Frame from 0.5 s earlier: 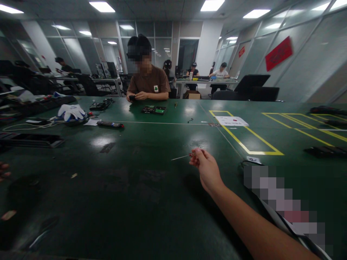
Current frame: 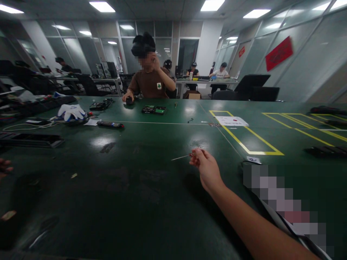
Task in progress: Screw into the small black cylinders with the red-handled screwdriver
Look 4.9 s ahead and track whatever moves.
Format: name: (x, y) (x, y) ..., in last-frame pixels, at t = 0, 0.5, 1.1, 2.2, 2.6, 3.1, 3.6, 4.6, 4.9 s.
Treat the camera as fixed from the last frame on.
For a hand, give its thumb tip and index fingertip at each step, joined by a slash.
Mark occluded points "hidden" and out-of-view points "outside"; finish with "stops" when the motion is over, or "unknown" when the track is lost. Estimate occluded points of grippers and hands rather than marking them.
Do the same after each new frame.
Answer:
red-handled screwdriver: (189, 155) (188, 157) (190, 160) (184, 160) (183, 161) (185, 158) stops
small black cylinder with silver rim: hidden (43, 148) (157, 152) (165, 162) (164, 163) (165, 162) (164, 163) stops
right hand: (195, 147)/(192, 152) (194, 147)/(190, 153) (194, 147)/(191, 154) (189, 156)/(187, 156) (188, 154)/(185, 156) (193, 149)/(190, 156) (191, 150)/(187, 154) (190, 150)/(187, 155) (193, 148)/(191, 153)

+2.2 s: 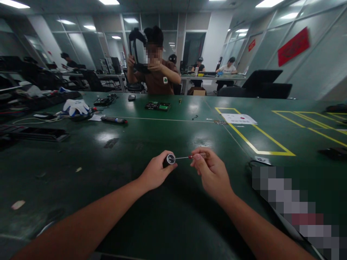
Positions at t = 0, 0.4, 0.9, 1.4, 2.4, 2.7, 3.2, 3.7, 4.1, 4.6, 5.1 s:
red-handled screwdriver: (189, 157) (188, 159) (190, 156) (188, 155) (188, 155) (190, 155) (193, 152) stops
small black cylinder with silver rim: (169, 160) (168, 160) (169, 159) (167, 160) (168, 160) (166, 161) (164, 157) (161, 153) (159, 149) (137, 143) (118, 143)
small round metal cap: hidden hidden hidden hidden hidden (177, 167) (177, 167) (177, 169) (164, 148) hidden hidden
left hand: (175, 164)/(174, 160) (173, 164)/(173, 160) (173, 164)/(173, 161) (172, 165)/(171, 163) (171, 164)/(172, 161) (169, 165)/(169, 162) (171, 166)/(179, 162) (177, 169)/(178, 168) (162, 149)/(166, 144) (137, 137)/(139, 134) (118, 137)/(122, 132)
right hand: (195, 154)/(192, 154) (194, 152)/(190, 154) (198, 146)/(195, 154) (196, 148)/(192, 151) (195, 148)/(191, 153) (199, 145)/(196, 151) stops

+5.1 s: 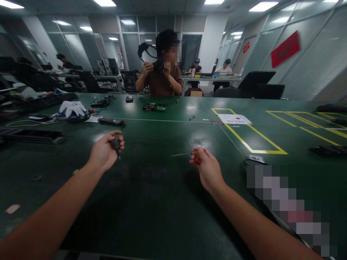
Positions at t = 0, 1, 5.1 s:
small black cylinder with silver rim: (115, 144) (50, 153) hidden
left hand: (115, 138)/(119, 133) (57, 146)/(56, 138) unknown

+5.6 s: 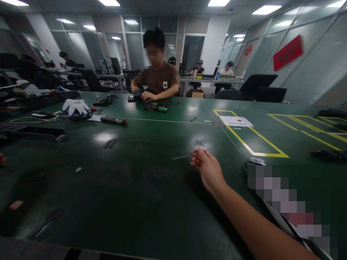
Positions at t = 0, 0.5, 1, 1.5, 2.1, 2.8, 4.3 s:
red-handled screwdriver: (190, 155) (188, 155) (199, 146) (200, 150) (194, 154) (194, 153) (192, 153)
small black cylinder with silver rim: hidden hidden (157, 149) (179, 163) (176, 164) (175, 160) (171, 159)
right hand: (198, 147)/(195, 152) (196, 148)/(194, 152) (203, 145)/(201, 144) (202, 142)/(197, 140) (200, 145)/(198, 144) (200, 146)/(199, 146) (201, 144)/(197, 147)

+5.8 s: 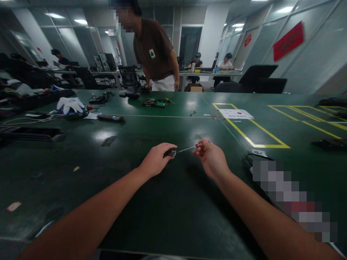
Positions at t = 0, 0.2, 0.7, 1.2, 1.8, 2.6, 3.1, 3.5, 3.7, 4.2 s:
small black cylinder with silver rim: (171, 152) (170, 154) (170, 154) (169, 150) (169, 150) (170, 153) (171, 156) (171, 158) (171, 159) (159, 148)
small round metal cap: hidden hidden hidden hidden hidden (178, 166) (178, 166) (179, 166) (176, 159) (163, 149)
left hand: (173, 157)/(178, 149) (171, 158)/(177, 150) (172, 158)/(178, 150) (172, 155)/(174, 144) (172, 156)/(175, 145) (170, 156)/(177, 148) (173, 165)/(183, 161) (178, 169)/(177, 166) (176, 161)/(176, 159) (162, 141)/(164, 145)
right hand: (202, 137)/(199, 144) (199, 138)/(196, 143) (198, 140)/(194, 143) (197, 140)/(194, 143) (196, 142)/(191, 145) (200, 138)/(197, 143) stops

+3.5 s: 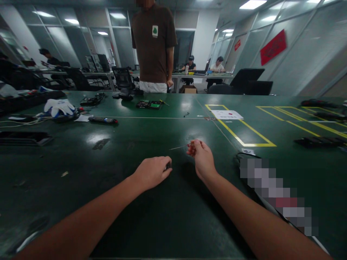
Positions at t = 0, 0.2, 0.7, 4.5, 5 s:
small black cylinder with silver rim: (163, 159) (163, 160) (151, 150) hidden hidden
small round metal cap: (169, 167) (166, 160) (153, 150) hidden hidden
left hand: (170, 169)/(169, 167) (168, 162)/(168, 159) (154, 142)/(156, 147) unknown
right hand: (194, 138)/(191, 142) (194, 138)/(191, 142) (193, 139)/(190, 144) (188, 141)/(185, 146) (188, 141)/(185, 146)

